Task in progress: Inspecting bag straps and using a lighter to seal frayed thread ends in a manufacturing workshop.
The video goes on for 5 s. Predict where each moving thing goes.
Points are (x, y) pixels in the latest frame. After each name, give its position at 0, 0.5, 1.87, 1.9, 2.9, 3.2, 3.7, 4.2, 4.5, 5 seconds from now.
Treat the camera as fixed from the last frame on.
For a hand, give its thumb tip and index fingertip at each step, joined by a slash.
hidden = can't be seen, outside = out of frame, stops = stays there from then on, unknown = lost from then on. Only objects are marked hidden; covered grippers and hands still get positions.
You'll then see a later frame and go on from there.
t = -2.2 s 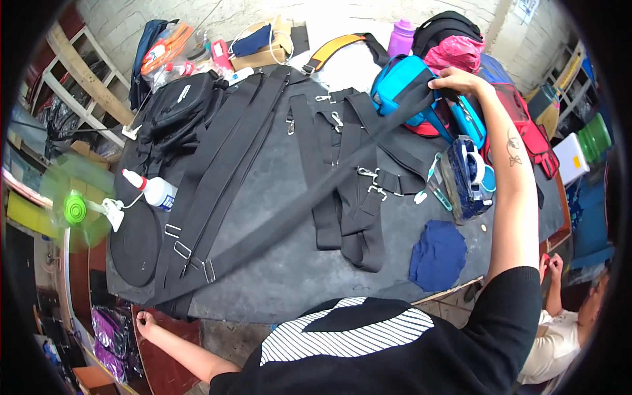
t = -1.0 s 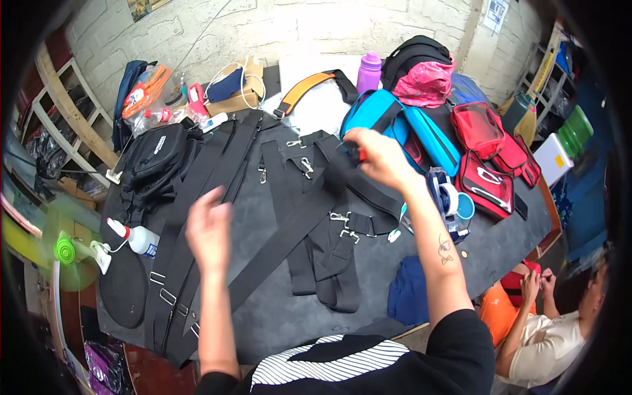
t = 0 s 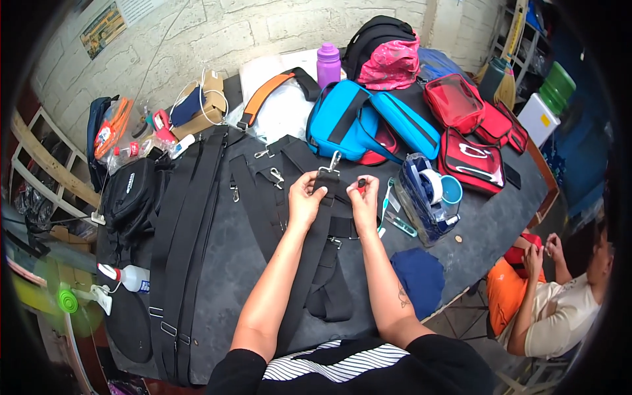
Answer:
black webbing strap with metal clips: (308, 262) (309, 270) (310, 282) (309, 282) (313, 275) (311, 275) (312, 272) (312, 272) (311, 271) (305, 267)
red lighter: (361, 185) (346, 205) (333, 214) (332, 214) (335, 194) (344, 194) (341, 196) (337, 198) (334, 197) (344, 178)
left hand: (326, 189)/(324, 174) (324, 201)/(327, 181) (300, 178)/(324, 181) (299, 178)/(324, 181) (292, 167)/(327, 166) (289, 167)/(321, 164) (330, 161)/(332, 171) (308, 156)/(330, 163) (305, 154)/(331, 165) (310, 137)/(332, 149)
right hand: (351, 185)/(359, 178) (336, 200)/(348, 197) (321, 208)/(336, 206) (322, 208)/(336, 206) (326, 191)/(346, 176) (335, 188)/(357, 176) (328, 188)/(333, 172) (328, 191)/(347, 178) (323, 188)/(342, 178) (333, 166)/(344, 162)

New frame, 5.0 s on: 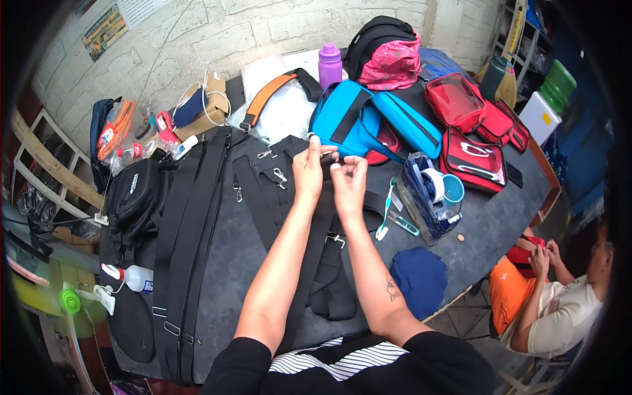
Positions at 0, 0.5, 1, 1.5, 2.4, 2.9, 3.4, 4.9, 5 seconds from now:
black webbing strap with metal clips: (308, 267) (309, 268) (305, 272) (307, 277) (308, 277) (308, 277) (306, 279) (317, 272) (318, 272)
red lighter: (346, 177) (356, 156) (352, 177) (347, 196) (344, 201) (344, 202) (335, 214) (352, 194) (352, 194)
left hand: (312, 137)/(333, 148) (343, 150)/(340, 160) (310, 142)/(335, 153) (325, 151)/(345, 163) (308, 143)/(340, 173) (304, 144)/(338, 173) (293, 145)/(330, 169) (326, 160)/(339, 166) (326, 160)/(339, 167)
right hand: (335, 165)/(346, 162) (341, 155)/(341, 160) (328, 195)/(334, 192) (337, 187)/(344, 182) (330, 192)/(343, 189) (330, 195)/(343, 189) (320, 211)/(327, 187) (345, 189)/(361, 184) (345, 188)/(361, 184)

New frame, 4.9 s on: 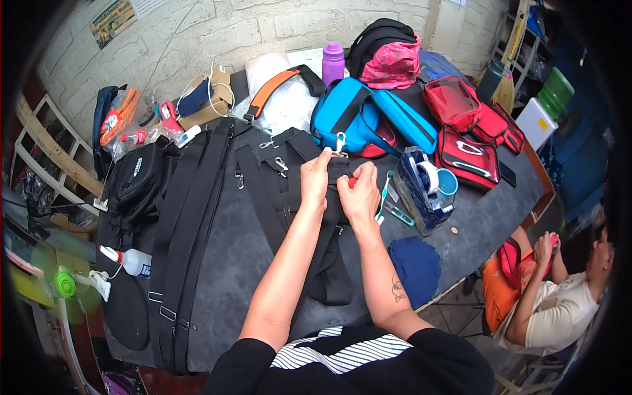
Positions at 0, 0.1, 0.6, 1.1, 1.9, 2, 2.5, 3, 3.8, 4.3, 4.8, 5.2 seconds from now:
black webbing strap with metal clips: (316, 257) (316, 257) (317, 258) (315, 253) (292, 235) (293, 240) (288, 228) (341, 204) (257, 239) (263, 232) (198, 232) (182, 230)
red lighter: (352, 183) (352, 183) (343, 185) (337, 168) (327, 138) (326, 128) hidden hidden hidden hidden hidden hidden
left hand: (327, 149)/(340, 156) (327, 149)/(340, 156) (330, 150)/(341, 158) (324, 146)/(337, 152) (263, 312)/(273, 301) (263, 325)/(275, 315) (231, 345)/(226, 337) (235, 303)/(234, 298) (162, 349)/(152, 340) (138, 376)/(136, 366) outside (149, 383)/(144, 380)
right hand: (345, 177)/(360, 173) (345, 177)/(360, 173) (336, 183)/(349, 179) (348, 187)/(361, 184) (305, 106)/(309, 101) (312, 94)/(316, 92) (392, 27)/(397, 31) (454, 18)/(456, 22) unknown

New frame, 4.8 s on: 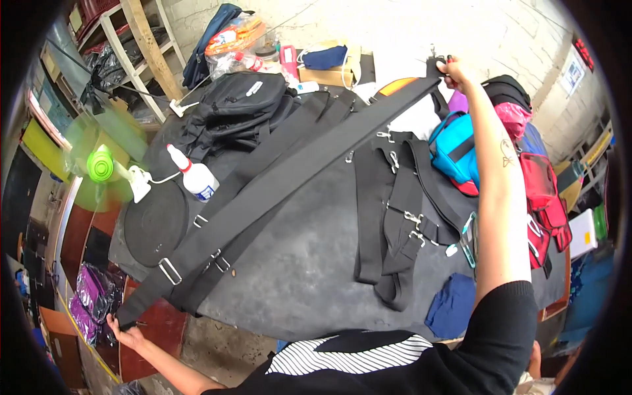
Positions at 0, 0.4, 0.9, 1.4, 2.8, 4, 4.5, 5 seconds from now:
black webbing strap with metal clips: (281, 183) (271, 175) (266, 172) stops
black webbing strap with metal clips: (439, 202) (439, 202) (439, 202) (431, 204) (410, 251) (425, 239) (428, 241) (421, 239)
red lighter: hidden hidden (438, 175) (434, 234) (450, 269) (462, 227) (466, 223) (458, 234)
left hand: (113, 321)/(107, 313) (134, 303)/(131, 298) (161, 287)/(156, 284) (197, 236)/(194, 235) (441, 222)/(442, 234) (466, 187)/(473, 186) (470, 193)/(476, 188) (462, 189)/(464, 178)
right hand: (434, 63)/(440, 63) (392, 65)/(398, 68) (427, 178)/(428, 179) (433, 239)/(440, 228) (439, 267)/(442, 258) (460, 217)/(469, 223) (464, 215)/(473, 219) (453, 227)/(464, 228)

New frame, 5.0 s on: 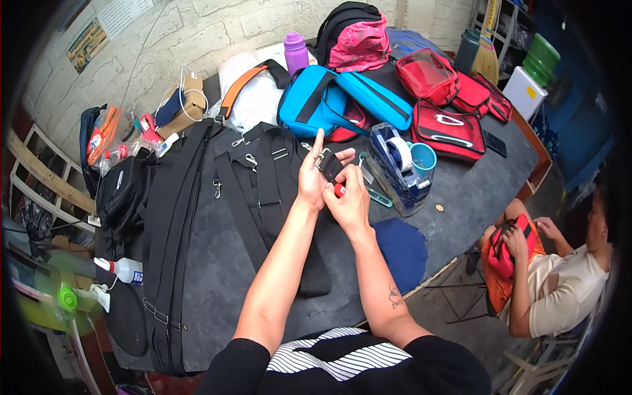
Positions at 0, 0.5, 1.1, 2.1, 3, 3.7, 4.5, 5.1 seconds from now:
black webbing strap with metal clips: (326, 209) (334, 207) (320, 219) (332, 200) (321, 224) (326, 210) (303, 233) (253, 215)
red lighter: (339, 190) (356, 188) (340, 196) (362, 176) (332, 197) (352, 184) (318, 201) (292, 221)
left hand: (314, 144)/(320, 130) (310, 143)/(327, 130) (313, 142)/(331, 132) (336, 152)/(344, 158) (312, 155)/(337, 154) (334, 179)/(304, 157) (289, 194)/(289, 194) (177, 206)/(182, 204)
right hand: (328, 185)/(342, 179) (344, 182)/(360, 178) (330, 194)/(347, 173) (347, 175)/(352, 172) (327, 187)/(326, 182) (335, 184)/(334, 183) (302, 200)/(307, 201) (281, 233)/(284, 212)

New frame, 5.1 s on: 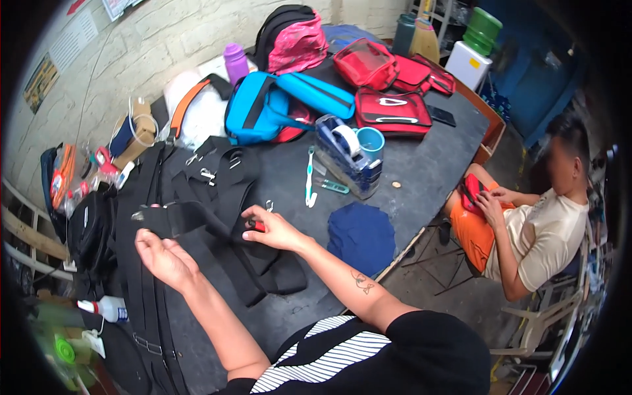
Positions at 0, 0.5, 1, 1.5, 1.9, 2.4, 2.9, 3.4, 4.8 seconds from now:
black webbing strap with metal clips: (217, 225) (251, 224) (258, 224) (264, 212) (275, 224) (275, 223) (273, 230) (278, 220) (280, 226)
red lighter: (256, 225) (301, 221) (301, 221) (295, 224) (291, 218) (285, 209) (279, 198) (297, 188) (296, 183)
left hand: (144, 229)/(148, 226) (221, 205)/(225, 205) (207, 203)/(232, 203) (225, 180)/(232, 177) (244, 178)/(256, 177) (242, 168)/(253, 164) (242, 163)/(251, 165) stops
right hand: (247, 238)/(246, 218) (335, 195)/(334, 182) (330, 185)/(324, 178) (296, 229)/(296, 215) (277, 205)/(279, 179) (272, 192)/(276, 191) (266, 196)/(277, 191) (281, 184)/(295, 184) (289, 186)/(289, 172)

